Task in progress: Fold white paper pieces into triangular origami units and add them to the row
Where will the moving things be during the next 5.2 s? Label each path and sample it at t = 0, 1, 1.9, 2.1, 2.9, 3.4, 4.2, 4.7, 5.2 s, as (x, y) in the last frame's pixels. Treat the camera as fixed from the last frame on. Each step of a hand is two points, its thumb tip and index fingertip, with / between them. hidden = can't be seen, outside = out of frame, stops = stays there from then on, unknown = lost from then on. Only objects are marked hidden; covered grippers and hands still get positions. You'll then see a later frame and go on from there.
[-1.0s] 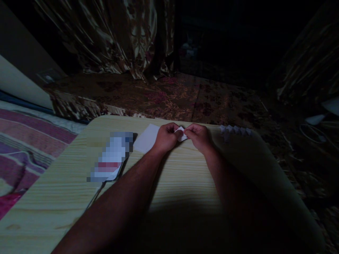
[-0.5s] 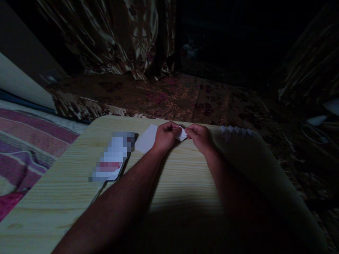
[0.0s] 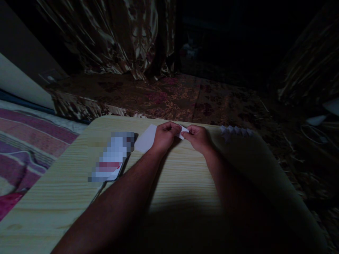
left hand: (181, 127)/(181, 130) (182, 129)/(180, 132) (182, 132)/(184, 126) (180, 127)/(184, 125) (183, 132)/(184, 125) (184, 134)/(184, 126) (187, 135)/(185, 129) (186, 135)/(183, 131) (184, 129)/(182, 129)

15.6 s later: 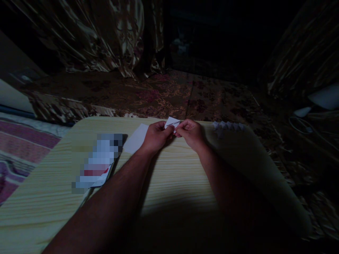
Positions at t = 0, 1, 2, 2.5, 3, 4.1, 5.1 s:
left hand: (175, 127)/(174, 131) (177, 132)/(172, 124) (177, 133)/(172, 124) (178, 134)/(173, 124) (179, 134)/(173, 125) stops

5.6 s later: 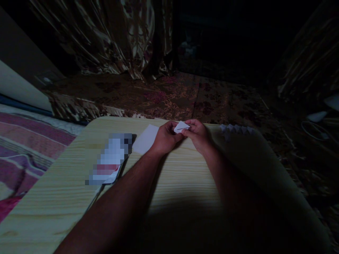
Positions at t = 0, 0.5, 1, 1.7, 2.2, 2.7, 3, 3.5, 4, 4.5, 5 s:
left hand: (186, 135)/(182, 128) (184, 132)/(182, 129) (183, 132)/(181, 131) (177, 126)/(175, 128) (178, 126)/(176, 129) (179, 126)/(178, 123) (177, 126)/(174, 125) (184, 131)/(182, 131) (180, 128)/(176, 127) (182, 129)/(177, 128) (184, 130)/(182, 130)
right hand: (183, 131)/(187, 123) (185, 130)/(190, 124) (183, 132)/(188, 126) (186, 127)/(186, 126) (185, 127)/(185, 127) (185, 127)/(184, 127) (184, 129)/(185, 124) (186, 125)/(187, 127) (186, 125)/(189, 123) (182, 128)/(186, 128) (184, 128)/(186, 127)

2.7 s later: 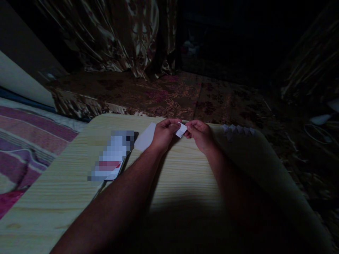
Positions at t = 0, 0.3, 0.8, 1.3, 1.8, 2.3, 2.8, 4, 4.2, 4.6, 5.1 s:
small folded white paper: (181, 130) (181, 128) (185, 128) (181, 123) stops
left hand: (182, 124)/(181, 122) (179, 125)/(177, 124) (187, 130)/(185, 130) (182, 126)/(179, 126) (185, 128)/(180, 127) (186, 128)/(185, 129) (185, 129)/(185, 129) (185, 127)/(182, 125) (185, 128)/(182, 126) stops

